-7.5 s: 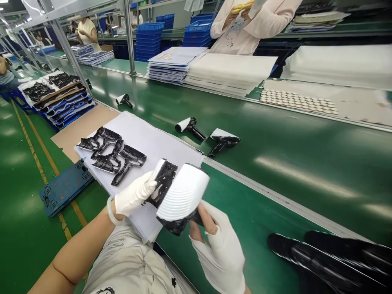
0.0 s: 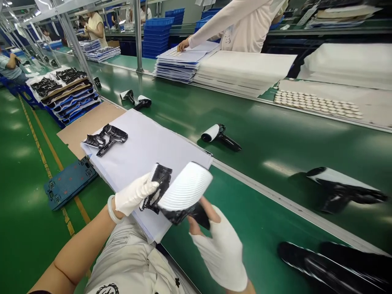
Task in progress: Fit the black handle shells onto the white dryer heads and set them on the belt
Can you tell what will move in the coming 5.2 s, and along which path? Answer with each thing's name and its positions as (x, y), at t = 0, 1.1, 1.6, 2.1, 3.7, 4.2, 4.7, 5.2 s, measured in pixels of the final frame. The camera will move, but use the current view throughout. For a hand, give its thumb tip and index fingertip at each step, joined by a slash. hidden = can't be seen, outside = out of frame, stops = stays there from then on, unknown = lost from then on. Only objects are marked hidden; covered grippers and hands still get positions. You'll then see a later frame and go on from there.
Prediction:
black dryer shell half: (157, 188) (184, 219) (186, 221) (201, 214) (212, 228) (208, 241) (206, 244) (198, 243)
white and black dryer shell half: (186, 196) (194, 218) (193, 219) (202, 224) (208, 239) (212, 232) (212, 235) (206, 233)
left hand: (160, 180)/(170, 176) (187, 239)/(183, 170) (193, 242)/(184, 176) (179, 210)/(179, 173) (208, 261)/(189, 180) (205, 261)/(187, 181) (208, 266)/(186, 181) (209, 271)/(186, 179)
right hand: (193, 212)/(199, 190) (203, 217)/(187, 266) (201, 217)/(171, 242) (210, 261)/(177, 255) unknown

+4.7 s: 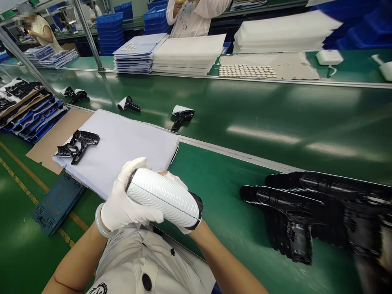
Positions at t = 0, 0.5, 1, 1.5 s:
left hand: (163, 220)/(145, 161) (166, 224)/(145, 159) (168, 227)/(149, 159) (173, 220)/(150, 158)

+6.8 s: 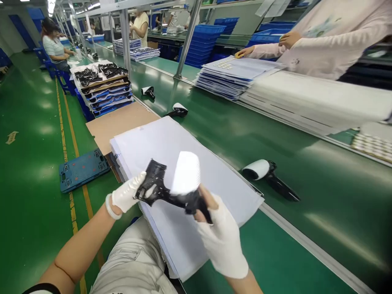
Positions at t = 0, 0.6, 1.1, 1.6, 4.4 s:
black dryer shell half: (153, 183) (189, 226) (222, 261) (238, 277) (228, 280)
white and black dryer shell half: (187, 185) (195, 222) (234, 260) (247, 275) (236, 270)
left hand: (146, 169)/(158, 175) (208, 226)/(215, 214) outside/(232, 207) (243, 293)/(227, 211) outside/(228, 210)
right hand: (193, 202)/(192, 181) (207, 234)/(208, 214) (236, 261)/outside unknown

